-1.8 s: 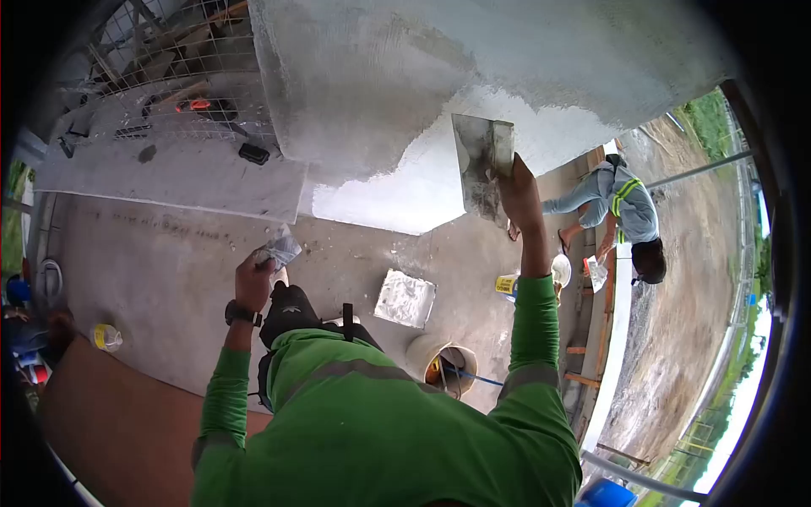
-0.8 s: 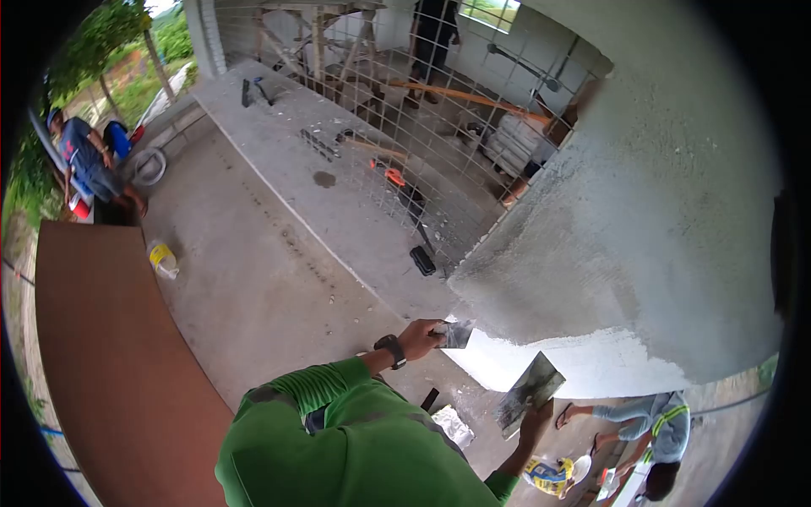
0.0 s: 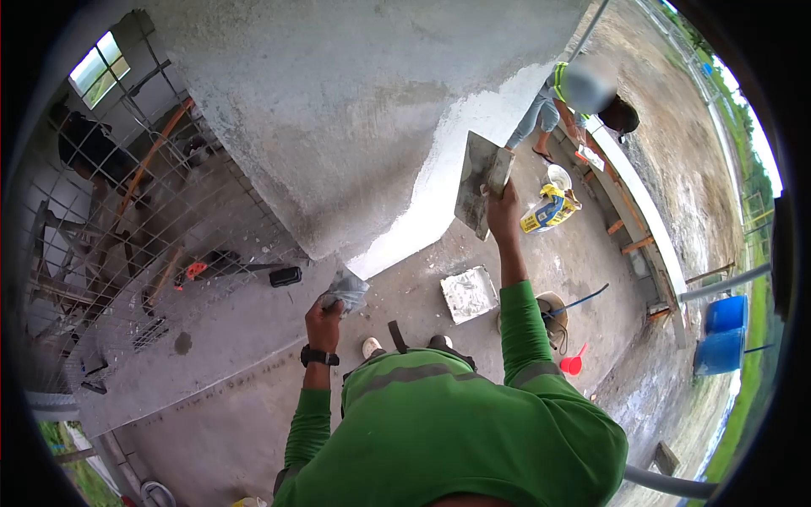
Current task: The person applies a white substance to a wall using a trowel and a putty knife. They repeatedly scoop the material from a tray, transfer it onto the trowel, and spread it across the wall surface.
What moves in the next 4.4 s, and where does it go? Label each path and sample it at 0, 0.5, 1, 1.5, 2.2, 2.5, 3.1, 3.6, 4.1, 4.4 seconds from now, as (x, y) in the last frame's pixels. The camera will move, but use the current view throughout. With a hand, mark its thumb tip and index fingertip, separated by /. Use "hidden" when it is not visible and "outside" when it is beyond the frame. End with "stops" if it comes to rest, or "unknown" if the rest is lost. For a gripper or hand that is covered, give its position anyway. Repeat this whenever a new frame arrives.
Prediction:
large rectangular metal trowel: (483, 184) (445, 204) (443, 164) (568, 119) (480, 333) (455, 331) (465, 324) (465, 326) (469, 302) (509, 294)
small metal putty knife: (346, 292) (339, 303) (328, 311) (425, 265) (463, 283) (458, 287) (449, 294) (458, 292) (485, 291) (516, 277)
left hand: (341, 302)/(340, 297) (336, 315)/(335, 311) (326, 322)/(325, 321) (418, 273)/(416, 265) (459, 280)/(459, 279) (455, 286)/(457, 288) (447, 289)/(447, 291) (458, 289)/(458, 289) (478, 287)/(486, 288) (503, 273)/(515, 277)
right hand: (491, 186)/(494, 175) (461, 194)/(455, 191) (465, 150)/(459, 151) (605, 125)/(593, 117) (488, 336)/(488, 337) (463, 333)/(462, 335) (471, 327)/(470, 328) (473, 329)/(471, 331) (478, 306)/(475, 302) (520, 296)/(515, 290)

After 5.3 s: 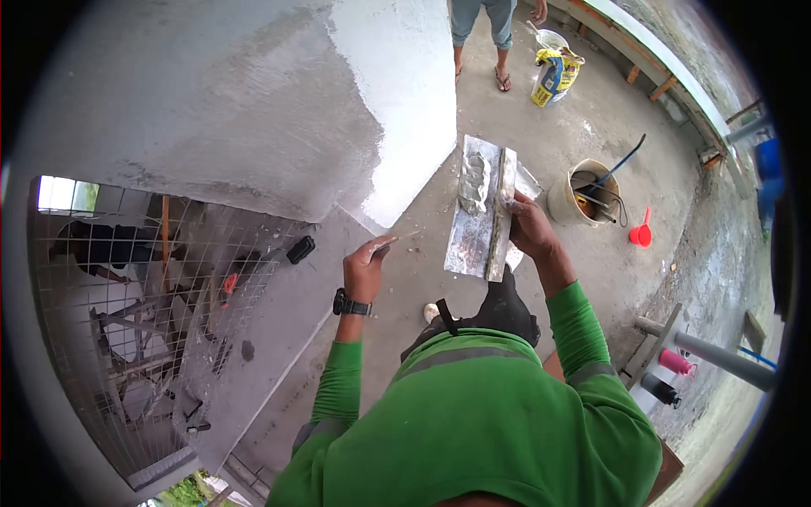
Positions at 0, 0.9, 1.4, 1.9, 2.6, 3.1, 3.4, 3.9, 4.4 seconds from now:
large rectangular metal trowel: (482, 209) (372, 168) (264, 73) (413, 151) (326, 48) (361, 201) (322, 186) (226, 148) (279, 195)
small metal putty knife: (399, 237) (318, 291) (297, 269) (296, 273) (297, 266) (292, 289) (293, 298) (271, 281) (284, 208)
left hand: (384, 249)/(389, 239) (312, 300)/(310, 293) (289, 278)/(291, 270) (291, 282)/(292, 276) (288, 273)/(290, 266) (285, 299)/(285, 292) (286, 307)/(286, 299) (265, 291)/(265, 285) (273, 217)/(275, 201)
right hand: (504, 201)/(488, 187) (380, 158)/(382, 157) (260, 31)/(268, 39) (419, 139)/(422, 136) (338, 15)/(341, 22) (373, 191)/(370, 191) (332, 163)/(332, 167) (235, 126)/(241, 122) (303, 231)/(291, 207)

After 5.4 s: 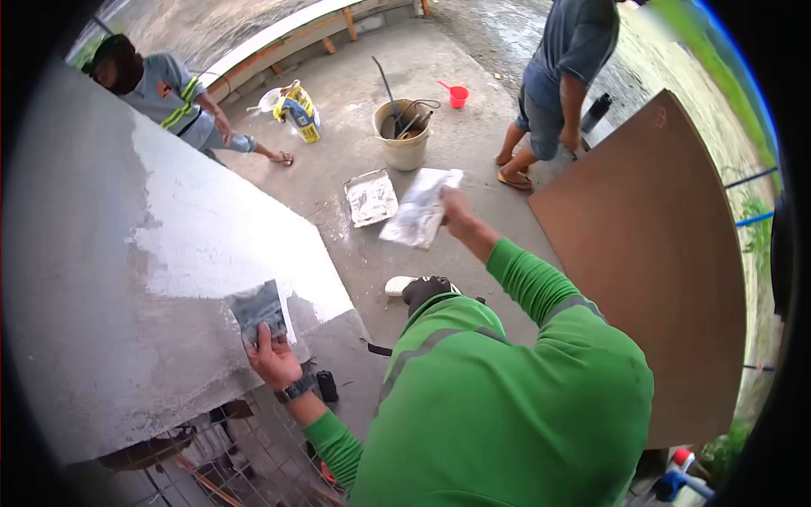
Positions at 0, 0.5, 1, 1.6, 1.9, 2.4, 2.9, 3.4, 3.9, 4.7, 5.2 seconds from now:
large rectangular metal trowel: (422, 207) (603, 170) (380, 270) (336, 331) (326, 326) (246, 303) (308, 275) (283, 292) (204, 298) (180, 235) (159, 234)
small metal putty knife: (260, 312) (286, 312) (278, 324) (289, 333) (308, 368) (333, 413) (341, 414) (352, 411) (345, 400) (326, 381) (331, 406)
left hand: (263, 329)/(251, 320) (288, 329)/(277, 320) (284, 333)/(268, 328) (293, 356)/(288, 337) (307, 382)/(299, 367) (341, 420)/(330, 418) (350, 421)/(343, 421) (359, 417)/(354, 417) (355, 409)/(346, 407) (337, 392)/(331, 390) (344, 415)/(337, 413)
right hand: (445, 191)/(439, 193) (608, 158)/(620, 160) (392, 257)/(384, 255) (330, 305)/(322, 319) (321, 300)/(310, 307) (251, 309)/(254, 296) (303, 269)/(304, 261) (274, 275)/(275, 275) (189, 276)/(193, 278) (201, 247)/(195, 231) (180, 248)/(176, 233)

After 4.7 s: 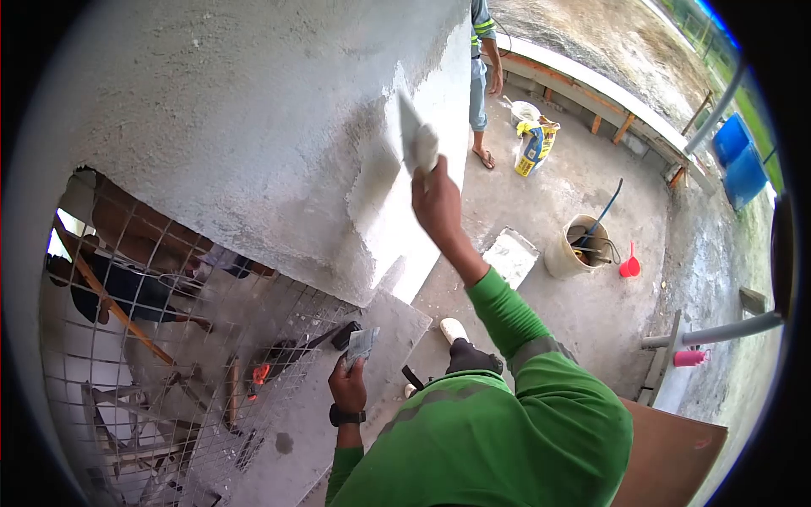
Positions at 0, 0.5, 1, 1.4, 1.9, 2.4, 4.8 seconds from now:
large rectangular metal trowel: (416, 142) (402, 118) (381, 242) (410, 274) (482, 246) (501, 181) (450, 123)
small metal putty knife: (361, 345) (341, 362) (341, 337) (384, 289) (434, 204) (434, 201) (396, 344)
left hand: (359, 361)/(355, 353) (341, 378)/(337, 370) (341, 350)/(337, 340) (383, 289)/(382, 268) (423, 219)/(427, 200) (414, 222)/(433, 203) (392, 359)/(387, 346)
right hand: (419, 170)/(429, 155) (403, 148)/(414, 136) (389, 269)/(394, 247) (443, 292)/(432, 271) (501, 243)/(494, 231) (528, 171)/(511, 160) (497, 67)/(486, 67)

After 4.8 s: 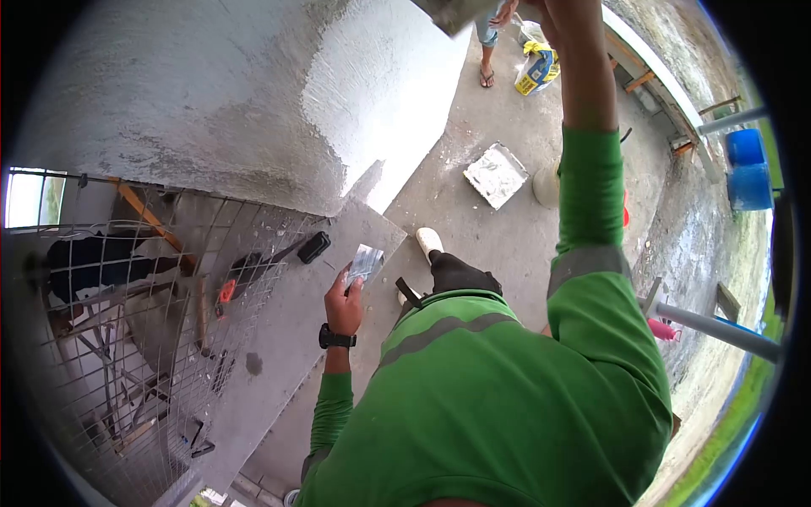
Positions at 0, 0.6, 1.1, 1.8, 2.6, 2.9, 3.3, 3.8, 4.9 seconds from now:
large rectangular metal trowel: (454, 13) (393, 86) (528, 40) (514, 215) (513, 205) (513, 206) (513, 206) (512, 207) (533, 144)
small metal putty knife: (364, 265) (359, 305) (406, 264) (491, 181) (489, 187) (483, 186) (483, 196) (497, 168) (504, 130)
left hand: (358, 282)/(353, 267) (358, 318)/(352, 306) (404, 275)/(396, 262) (484, 180)/(489, 180) (485, 185)/(486, 187) (480, 189)/(482, 192) (479, 190)/(480, 191) (495, 171)/(500, 170) (492, 138)/(504, 133)
right hand: outside (400, 60)/(400, 68) (674, 28)/(651, 15) (521, 215)/(523, 216) (520, 205)/(521, 206) (520, 206)/(521, 207) (520, 207)/(521, 208) (520, 206)/(518, 205) (550, 138)/(537, 133)

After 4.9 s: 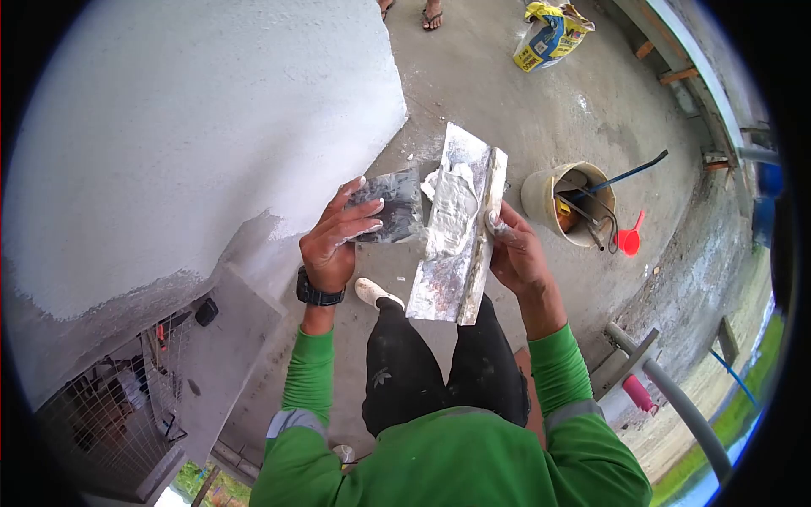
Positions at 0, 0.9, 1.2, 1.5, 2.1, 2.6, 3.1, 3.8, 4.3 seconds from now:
large rectangular metal trowel: (457, 224) (308, 237) (285, 232) (267, 236) (268, 234) (271, 230) (282, 237) (255, 261) (237, 226)
small metal putty knife: (388, 207) (297, 405) (293, 414) (284, 415) (283, 420) (276, 416) (272, 409) (270, 414) (297, 421)
left hand: (362, 223)/(377, 223) (290, 411)/(290, 407) (289, 419)/(288, 416) (281, 420)/(279, 417) (282, 424)/(279, 420) (277, 419)/(274, 416) (273, 412)/(271, 410) (273, 419)/(269, 416) (297, 429)/(293, 428)
right hand: (494, 217)/(475, 194) (315, 238)/(319, 222) (285, 234)/(292, 217) (267, 241)/(274, 218) (272, 236)/(278, 220) (278, 230)/(283, 214) (293, 226)/(288, 223) (268, 241)/(260, 238) (257, 205)/(251, 207)

